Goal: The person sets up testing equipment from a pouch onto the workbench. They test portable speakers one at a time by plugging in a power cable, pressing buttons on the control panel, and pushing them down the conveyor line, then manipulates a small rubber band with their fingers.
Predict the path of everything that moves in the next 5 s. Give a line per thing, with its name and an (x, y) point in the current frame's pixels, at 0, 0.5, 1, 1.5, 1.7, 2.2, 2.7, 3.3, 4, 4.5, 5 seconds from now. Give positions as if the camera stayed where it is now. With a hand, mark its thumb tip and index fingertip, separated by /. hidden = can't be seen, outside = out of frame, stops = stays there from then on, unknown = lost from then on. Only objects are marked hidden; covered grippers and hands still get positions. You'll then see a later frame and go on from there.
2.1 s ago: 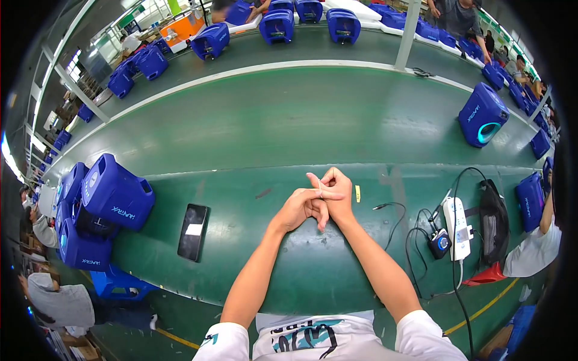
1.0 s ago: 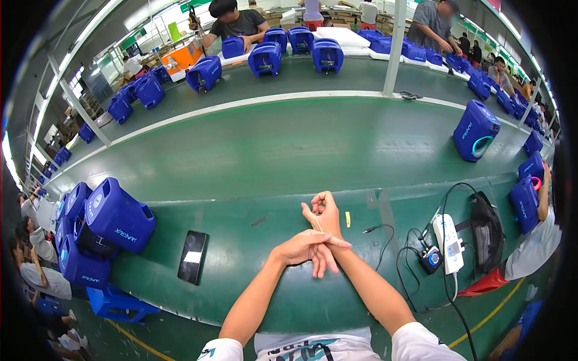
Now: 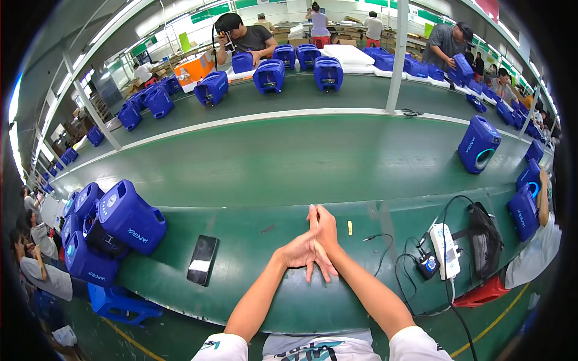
small pale rubber band: (314, 242) (317, 226) (318, 229) (318, 230) (318, 231) (318, 226) (308, 214) (306, 212) (310, 211) (309, 217) (310, 218)
left hand: (317, 224)/(330, 264) (319, 226)/(330, 257) (322, 232)/(336, 256) (310, 216)/(339, 251) (310, 215)/(338, 250) (299, 210)/(323, 232) (301, 208)/(305, 218) (300, 206)/(303, 209) (308, 210)/(309, 210) (304, 208)/(307, 215) (304, 208)/(305, 220)

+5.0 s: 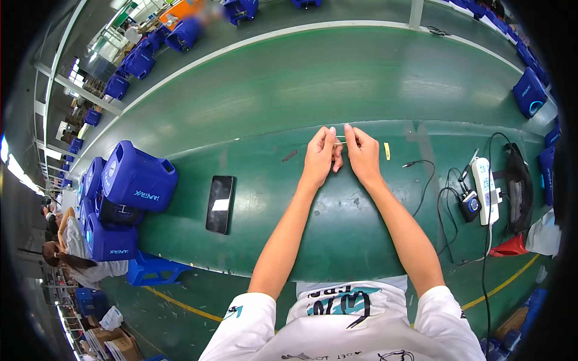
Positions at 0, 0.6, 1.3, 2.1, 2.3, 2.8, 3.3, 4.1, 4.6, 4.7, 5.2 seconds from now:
right hand: (348, 126)/(352, 144) (349, 125)/(349, 140) (350, 125)/(351, 135) (346, 127)/(348, 133) (346, 127)/(349, 140) (341, 131)/(343, 138) (337, 135)/(339, 135) (339, 134)/(340, 143) (338, 135)/(339, 136) (337, 137)/(338, 136) (333, 140)/(334, 139)

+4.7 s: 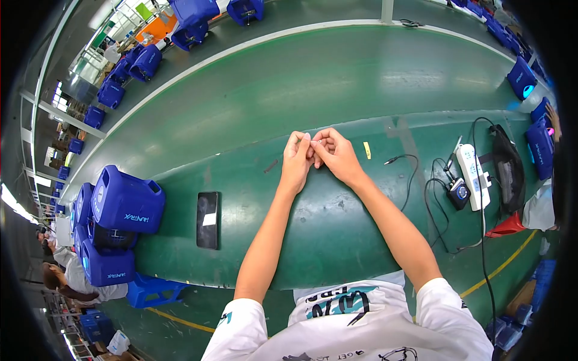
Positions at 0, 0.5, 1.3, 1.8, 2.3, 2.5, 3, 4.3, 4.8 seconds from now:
left hand: (307, 134)/(310, 143) (304, 134)/(308, 140) (308, 135)/(310, 139) (314, 137)/(313, 140) (312, 136)/(312, 138) (312, 136)/(312, 138) (314, 137)/(312, 137) (312, 138)/(312, 136) (316, 140)/(315, 137)
right hand: (314, 142)/(315, 141) (310, 146)/(311, 144) (316, 136)/(316, 145) (322, 132)/(323, 136) (318, 136)/(320, 138) (319, 135)/(320, 138) (319, 137)/(319, 137) (311, 145)/(315, 144) (309, 148)/(311, 146)

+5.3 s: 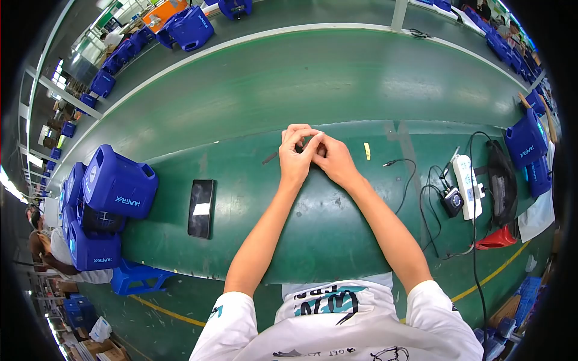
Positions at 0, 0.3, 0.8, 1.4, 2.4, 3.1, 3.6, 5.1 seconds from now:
left hand: (317, 136)/(316, 134) (312, 132)/(312, 129) (300, 129)/(299, 128) (289, 126)/(288, 128) (284, 126)/(286, 128) stops
right hand: (308, 152)/(311, 143) (306, 151)/(310, 144) (300, 165)/(303, 153) (302, 169)/(302, 160) (303, 173)/(307, 168) (302, 176)/(308, 172) (300, 176)/(309, 172) (298, 182)/(307, 176)

